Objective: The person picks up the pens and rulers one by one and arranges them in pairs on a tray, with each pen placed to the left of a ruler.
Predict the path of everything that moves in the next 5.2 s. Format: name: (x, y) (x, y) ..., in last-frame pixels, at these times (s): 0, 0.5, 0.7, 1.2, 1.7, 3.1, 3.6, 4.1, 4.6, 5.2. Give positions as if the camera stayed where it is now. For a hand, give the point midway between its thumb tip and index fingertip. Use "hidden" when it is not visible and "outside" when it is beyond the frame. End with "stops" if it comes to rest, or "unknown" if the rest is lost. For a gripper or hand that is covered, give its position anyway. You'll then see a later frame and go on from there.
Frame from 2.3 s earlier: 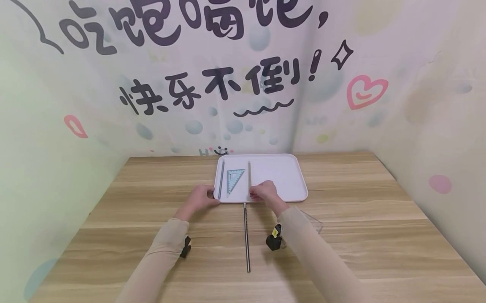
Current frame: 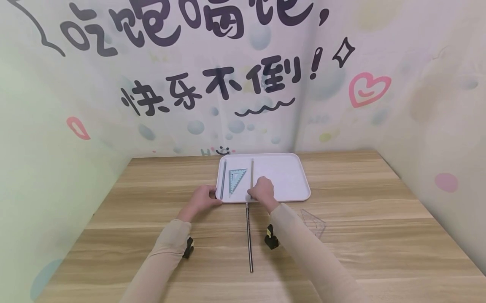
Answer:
right hand: (252, 193) (254, 192) (253, 192) (254, 183) (252, 181) (263, 189) unknown

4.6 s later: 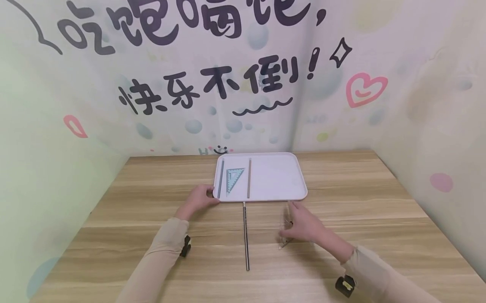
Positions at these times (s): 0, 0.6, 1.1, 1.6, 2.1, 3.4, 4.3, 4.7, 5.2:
clear triangle ruler with black markings: (286, 226) (286, 226) (286, 226) (287, 226) (288, 225) (291, 228) (290, 227) (288, 222) (281, 209)
right hand: (283, 216) (283, 232) (284, 239) (285, 237) (285, 232) (294, 222) (292, 219) (290, 214) (285, 203)

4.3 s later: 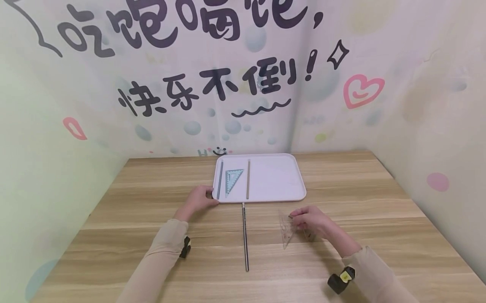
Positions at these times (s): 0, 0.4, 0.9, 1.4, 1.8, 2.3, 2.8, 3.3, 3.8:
clear triangle ruler with black markings: (289, 226) (286, 222) (280, 210) (278, 203) (277, 199) (275, 194) (273, 188) (271, 185) (268, 183)
right hand: (290, 219) (289, 214) (284, 203) (283, 197) (283, 193) (281, 188) (279, 184) (275, 178) (272, 177)

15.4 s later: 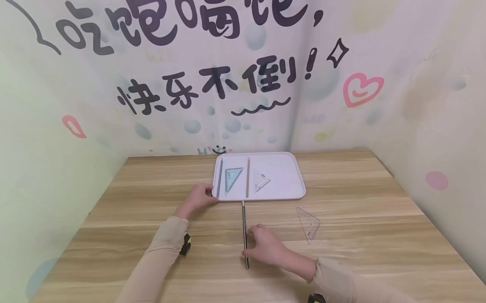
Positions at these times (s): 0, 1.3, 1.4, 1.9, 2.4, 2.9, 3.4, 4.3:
right hand: (244, 243) (244, 255) (244, 256) (247, 255) (251, 254) (253, 254) (252, 253) (252, 248)

